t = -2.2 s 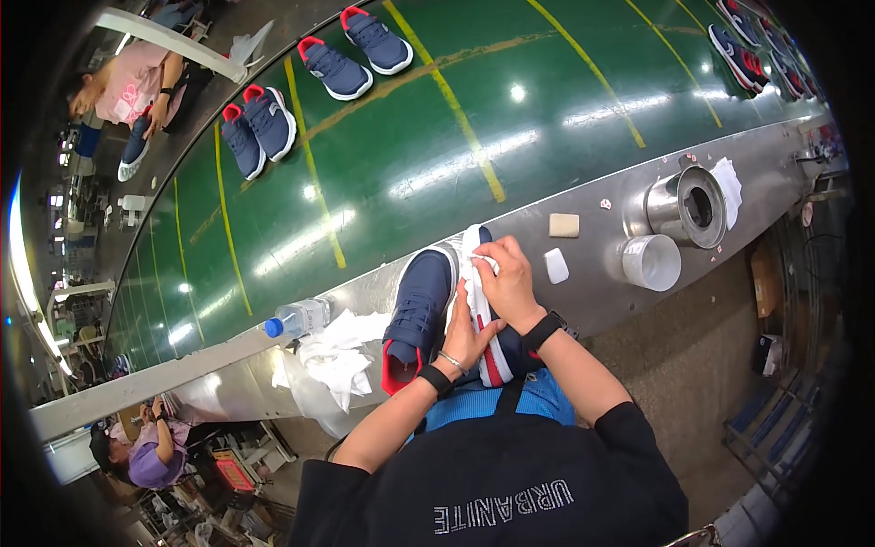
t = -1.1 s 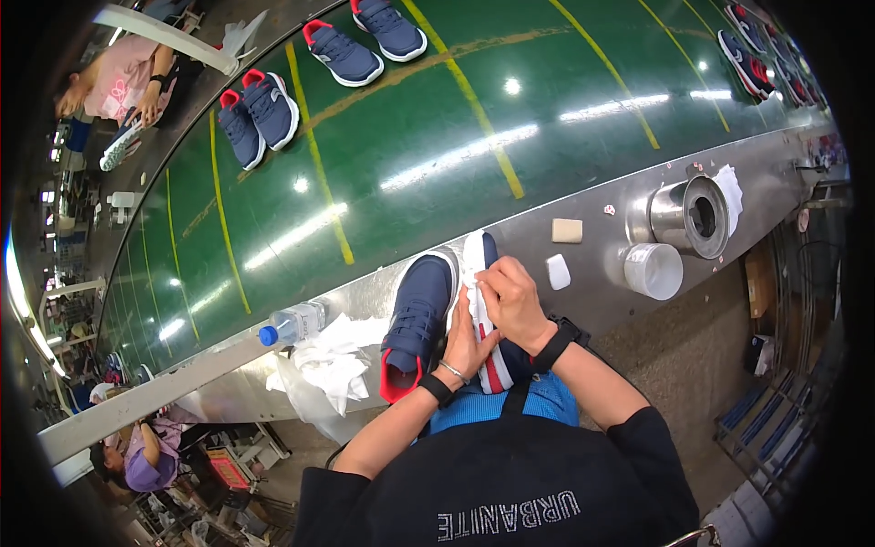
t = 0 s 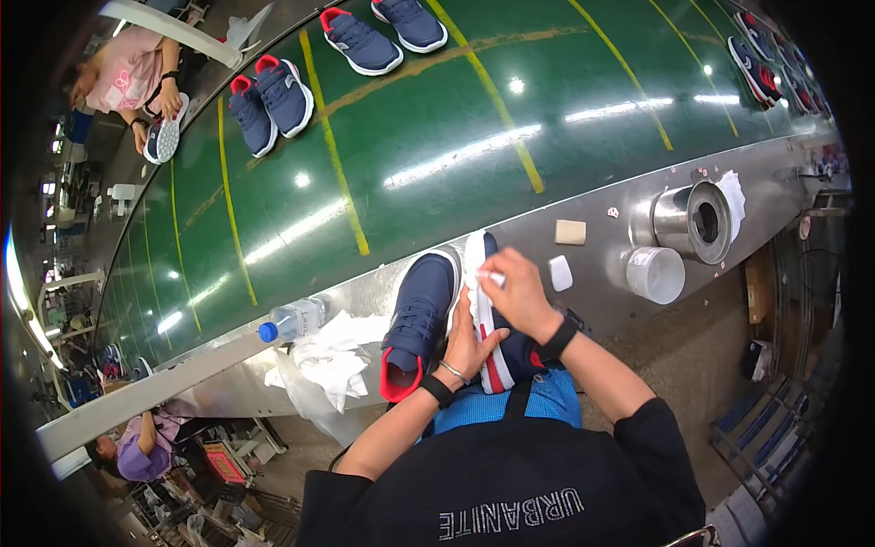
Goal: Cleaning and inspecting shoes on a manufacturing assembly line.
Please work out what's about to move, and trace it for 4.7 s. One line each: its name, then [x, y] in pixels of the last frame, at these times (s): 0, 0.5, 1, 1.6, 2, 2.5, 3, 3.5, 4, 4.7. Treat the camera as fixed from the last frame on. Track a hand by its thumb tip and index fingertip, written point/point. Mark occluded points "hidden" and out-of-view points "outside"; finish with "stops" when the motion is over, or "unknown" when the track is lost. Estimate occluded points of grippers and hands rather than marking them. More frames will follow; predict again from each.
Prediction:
navy sneaker with red lining: [418, 321] [418, 321] [418, 321] [418, 321] [418, 321] [411, 316] [415, 312] [417, 299] [423, 298] [423, 306]
navy sneaker with red lining: [498, 317] [494, 314] [493, 314] [491, 314] [497, 313] [493, 312] [479, 304] [501, 294] [475, 293] [487, 295]
small white wiping cloth: [485, 278] [501, 244] [475, 263] [514, 280] [592, 246] [603, 255] stops
right hand: [486, 276]/[488, 272] [508, 233]/[506, 229] [480, 255]/[478, 252] [492, 324]/[485, 315] [599, 254]/[597, 235] [526, 337]/[525, 302] [501, 343]/[493, 308] [532, 340]/[536, 290] [500, 341]/[503, 291] [521, 297]/[518, 269]

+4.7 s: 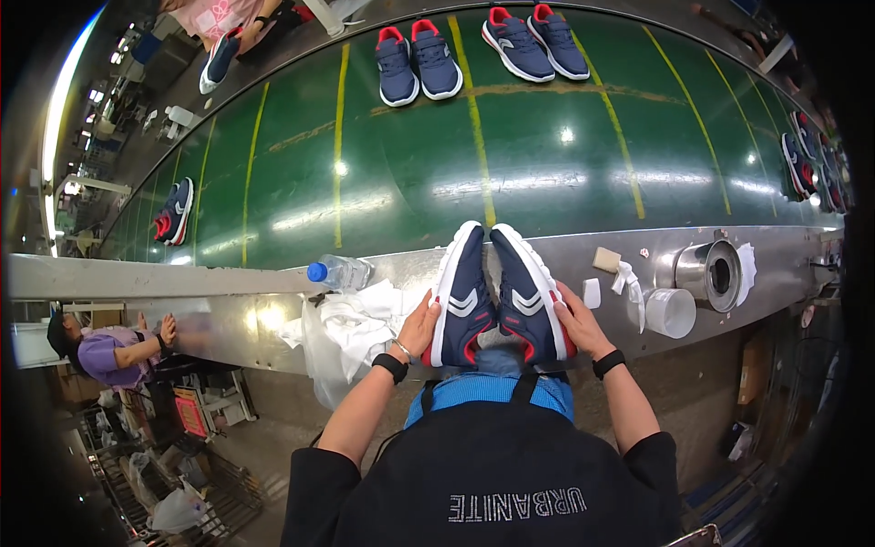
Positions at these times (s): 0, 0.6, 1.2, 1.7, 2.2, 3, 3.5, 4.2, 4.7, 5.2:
navy sneaker with red lining: [462, 297] [455, 286] [448, 276] [439, 285] [451, 339] [447, 360] [435, 281] [437, 247] [438, 247] [450, 242]
navy sneaker with red lining: [528, 297] [541, 280] [541, 273] [535, 296] [535, 296] [535, 296] [535, 296] [535, 296] [535, 296] [540, 269]
small white wiping cloth: [630, 289] [630, 289] [630, 289] [630, 289] [625, 269] [466, 298] [496, 298] [577, 302] [611, 297] [611, 297]
left hand: [435, 305]/[429, 290] [411, 278]/[440, 290] [404, 272]/[430, 285] [398, 280]/[422, 282] [418, 329]/[441, 334] [428, 343]/[436, 328] [404, 271]/[432, 270] [409, 243]/[436, 234] [419, 247]/[442, 237] [428, 241]/[455, 235]
right hand: [556, 306]/[556, 284] [589, 273]/[562, 278] [581, 272]/[556, 273] [579, 308]/[585, 295] [624, 269]/[626, 260] [457, 304]/[465, 305] [492, 290]/[488, 287] [588, 297]/[584, 291] [584, 332]/[586, 312] [558, 289]/[548, 245]

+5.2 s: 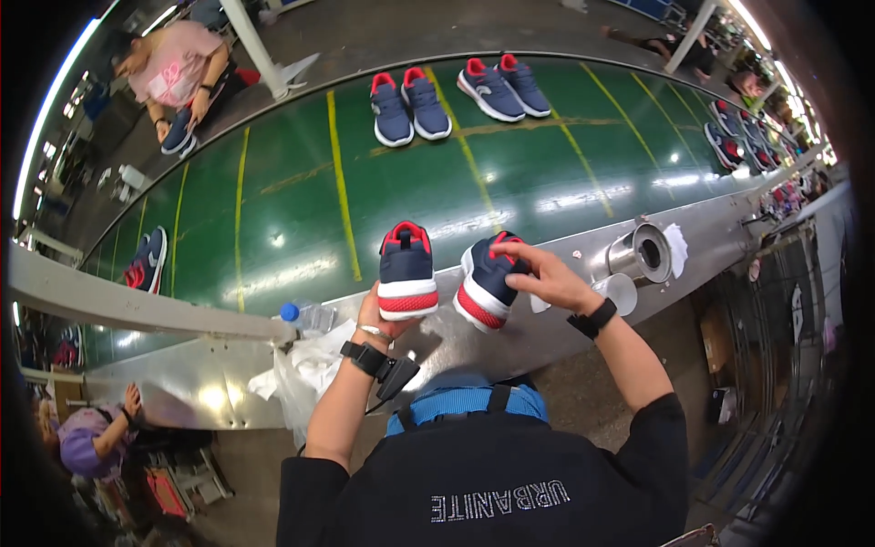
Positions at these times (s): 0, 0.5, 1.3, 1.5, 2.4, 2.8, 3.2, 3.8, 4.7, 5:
navy sneaker with red lining: [406, 271] [428, 240] [528, 155] [585, 145] stops
navy sneaker with red lining: [489, 280] [509, 255] [575, 181] [572, 168] [601, 168] [613, 169] stops
navy sneaker with red lining: [138, 263] [138, 263] [138, 263] [138, 263] [138, 263] [138, 263] [154, 271] [218, 413] [415, 286] [405, 303]
navy sneaker with red lining: [153, 261] [153, 261] [153, 261] [153, 261] [153, 261] [153, 261] [114, 268] [166, 432] [528, 254] [515, 257]
left hand: [386, 275]/[409, 266] [403, 240]/[429, 233] [535, 195]/[518, 190] [502, 279]/[503, 256] [188, 316]/[178, 302] [166, 278]/[168, 279] [181, 283]/[172, 282] [204, 448]/[202, 411] [466, 360]/[458, 332] [484, 347]/[462, 330]
right hand: [510, 287]/[493, 253] [514, 250]/[500, 208] [572, 194]/[563, 188] [519, 163]/[514, 144] [180, 305]/[205, 239] [203, 338]/[226, 260] [196, 338]/[213, 265] [170, 327]/[172, 260] [557, 303]/[557, 294] [552, 302]/[552, 293]

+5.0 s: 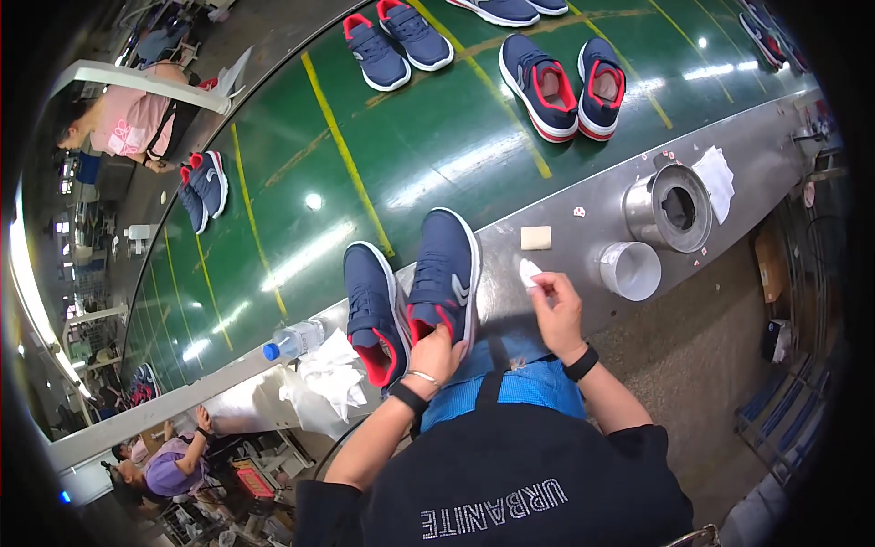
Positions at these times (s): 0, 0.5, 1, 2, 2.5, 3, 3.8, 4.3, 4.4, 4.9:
navy sneaker with red lining: [373, 312] [373, 312] [373, 312] [373, 312] [373, 312] [373, 312] [379, 308] [409, 317] [411, 322] [409, 347]
navy sneaker with red lining: [443, 283] [444, 299] [438, 300] [438, 301] [440, 303] [442, 303] [470, 296] [448, 312] [438, 315] [438, 315]
small white wiping cloth: [530, 273] [451, 270] [455, 245] [437, 236] [443, 247] [504, 332] [558, 279] [558, 279] [558, 279] [516, 267]
left hand: [465, 345]/[442, 327] [464, 344]/[452, 357] [458, 347]/[443, 368] [462, 350]/[445, 370] [459, 347]/[445, 364] [460, 333]/[461, 340] [375, 342]/[366, 328] [413, 344]/[422, 336] [411, 350]/[421, 343] [405, 381]/[412, 374]
right hand: [537, 291]/[537, 281] [461, 280]/[461, 276] [459, 244]/[456, 236] [450, 243]/[439, 235] [459, 257]/[451, 250] [521, 335]/[514, 329] [490, 318]/[506, 277] [496, 331]/[494, 298] [509, 322]/[511, 292] [521, 278]/[517, 272]

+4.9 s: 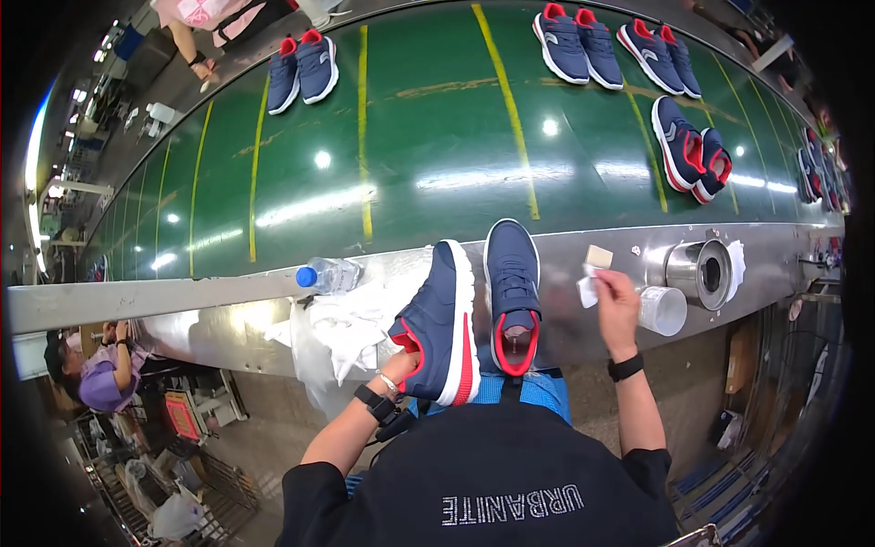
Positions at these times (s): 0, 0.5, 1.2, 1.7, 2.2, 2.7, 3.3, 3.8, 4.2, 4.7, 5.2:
navy sneaker with red lining: [437, 324] [451, 329] [450, 331] [448, 320] [429, 264] [425, 271] [448, 298] [447, 291] [457, 290] [449, 294] [458, 291]
navy sneaker with red lining: [513, 295] [513, 295] [513, 295] [513, 295] [513, 295] [513, 295] [514, 292] [535, 296] [517, 283] [523, 288] [528, 290]
small white wiping cloth: [591, 275] [461, 279] [461, 272] [460, 348] [479, 371] [588, 297] [620, 293] [620, 293] [620, 293] [620, 293] [631, 293]
left hand: [423, 357]/[430, 352] [438, 359]/[448, 347] [437, 360]/[449, 346] [440, 352]/[449, 337] [419, 281]/[436, 280] [417, 287]/[430, 283] [421, 335]/[427, 313] [435, 345]/[419, 298] [454, 335]/[426, 286] [420, 294]/[422, 295] [449, 321]/[439, 300]
right hand: [594, 285]/[592, 278] [469, 279]/[468, 278] [467, 276]/[464, 271] [472, 349]/[466, 347] [497, 372]/[489, 369] [595, 310]/[592, 300] [519, 326]/[537, 294] [549, 341]/[568, 298] [521, 329]/[548, 282] [563, 290]/[552, 285] [611, 294]/[612, 287]

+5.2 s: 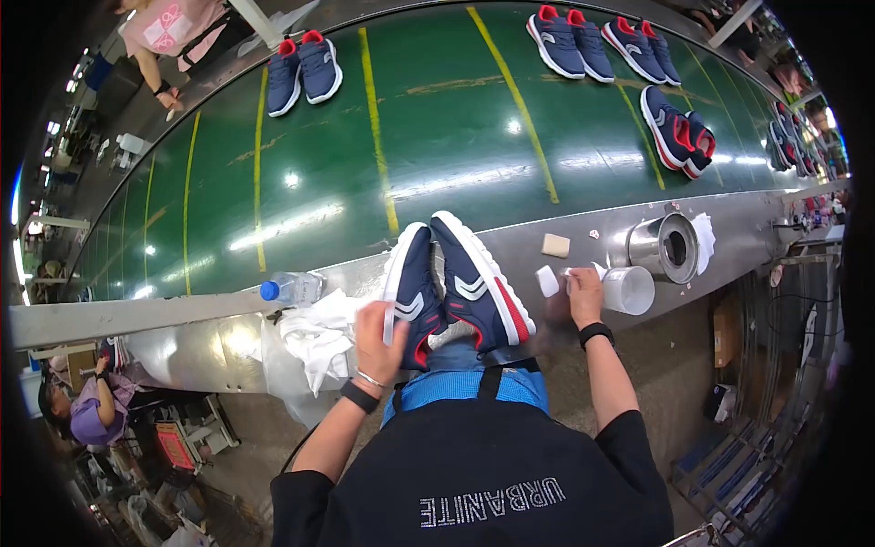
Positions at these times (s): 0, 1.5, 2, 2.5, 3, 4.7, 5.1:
small white wiping cloth: [591, 272] [480, 276] [533, 280] [686, 270] hidden [495, 287] [497, 289]
left hand: [404, 325]/[392, 306] [523, 324]/[503, 341] [520, 329]/[500, 347] [500, 327]/[482, 339] [495, 324]/[472, 341] [511, 341]/[490, 353] [512, 344]/[496, 353]
right hand: [571, 276]/[571, 269] [496, 276]/[487, 272] [541, 270]/[539, 269] [680, 264]/[681, 262] [661, 248]/[658, 249] [490, 282]/[493, 280] [494, 284]/[496, 283]

